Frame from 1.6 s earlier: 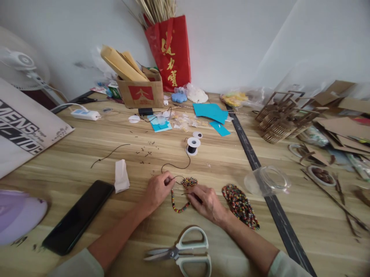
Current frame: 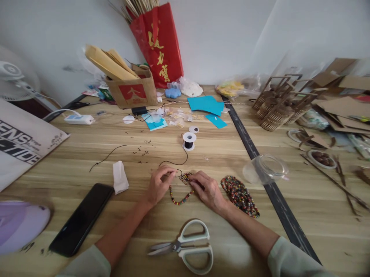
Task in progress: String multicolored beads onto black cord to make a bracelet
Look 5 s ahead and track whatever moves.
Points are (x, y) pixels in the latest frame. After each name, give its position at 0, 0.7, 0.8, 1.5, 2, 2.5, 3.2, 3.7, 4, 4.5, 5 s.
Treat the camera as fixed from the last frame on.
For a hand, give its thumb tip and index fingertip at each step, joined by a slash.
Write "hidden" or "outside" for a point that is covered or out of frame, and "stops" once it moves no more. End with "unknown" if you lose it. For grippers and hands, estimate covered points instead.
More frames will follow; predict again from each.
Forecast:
left hand: (176, 172)/(179, 174) (172, 169)/(174, 172) (175, 171)/(177, 173) (180, 176)/(182, 178) (182, 182)/(183, 183) (184, 184)/(185, 185) stops

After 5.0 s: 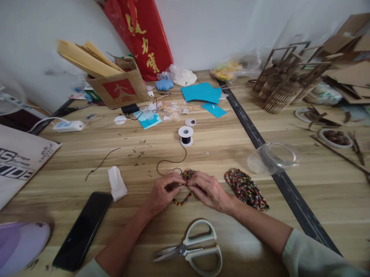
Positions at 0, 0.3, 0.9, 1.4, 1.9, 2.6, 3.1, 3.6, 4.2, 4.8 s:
left hand: (185, 186)/(187, 185) (185, 186)/(186, 186) (186, 186)/(187, 187) (186, 189)/(184, 190) (187, 189)/(186, 191) (176, 174)/(177, 177) (180, 176)/(182, 177) (181, 177)/(185, 172) (181, 177)/(185, 173) (181, 178)/(183, 179)
right hand: (191, 188)/(188, 188) (191, 188)/(188, 188) (190, 188)/(188, 189) (190, 190)/(187, 190) (189, 196)/(188, 194) (190, 187)/(186, 187) (191, 184)/(189, 184) (192, 180)/(190, 182) (194, 176)/(192, 178) (193, 176)/(192, 178)

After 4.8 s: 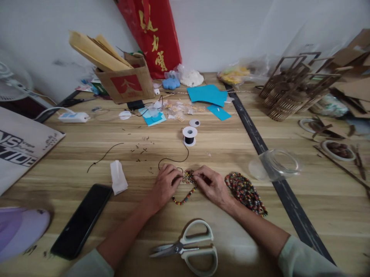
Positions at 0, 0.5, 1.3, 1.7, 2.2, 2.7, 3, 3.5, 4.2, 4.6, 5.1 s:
left hand: (182, 177)/(184, 178) (182, 176)/(183, 178) (185, 183)/(187, 183) (185, 183)/(187, 183) (186, 184)/(188, 184) (186, 185)/(187, 185) (187, 186)/(185, 187) stops
right hand: (195, 176)/(193, 178) (194, 178)/(192, 181) (193, 183)/(192, 187) (193, 183)/(192, 187) (192, 185)/(191, 188) (191, 186)/(190, 189) (191, 186)/(189, 189) (190, 187)/(189, 189) (189, 192)/(191, 193) (189, 191)/(188, 190) (189, 189)/(188, 192)

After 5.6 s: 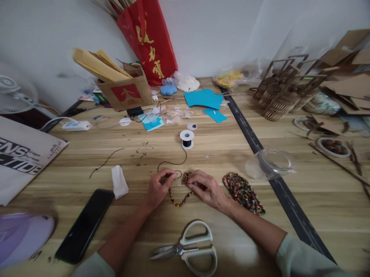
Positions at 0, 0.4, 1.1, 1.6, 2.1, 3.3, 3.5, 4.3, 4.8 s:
left hand: (175, 175)/(177, 177) (175, 176)/(177, 177) (181, 180)/(182, 182) (182, 182)/(183, 184) (182, 182)/(183, 184) (184, 188)/(185, 188) stops
right hand: (189, 186)/(187, 187) (190, 182)/(189, 185) (190, 182)/(190, 182) (191, 181)/(191, 182) (191, 181)/(191, 183) (189, 191)/(191, 195) stops

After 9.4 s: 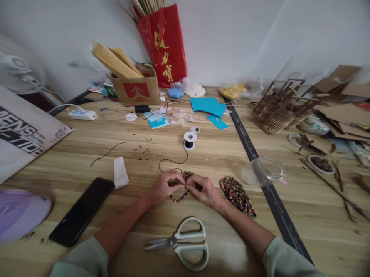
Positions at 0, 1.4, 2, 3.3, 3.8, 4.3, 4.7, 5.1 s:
left hand: (184, 186)/(185, 186) (185, 186)/(184, 186) (186, 184)/(183, 187) (171, 169)/(169, 171) (171, 174)/(170, 177) (175, 173)/(173, 177) (183, 181)/(182, 184) (185, 184)/(184, 186)

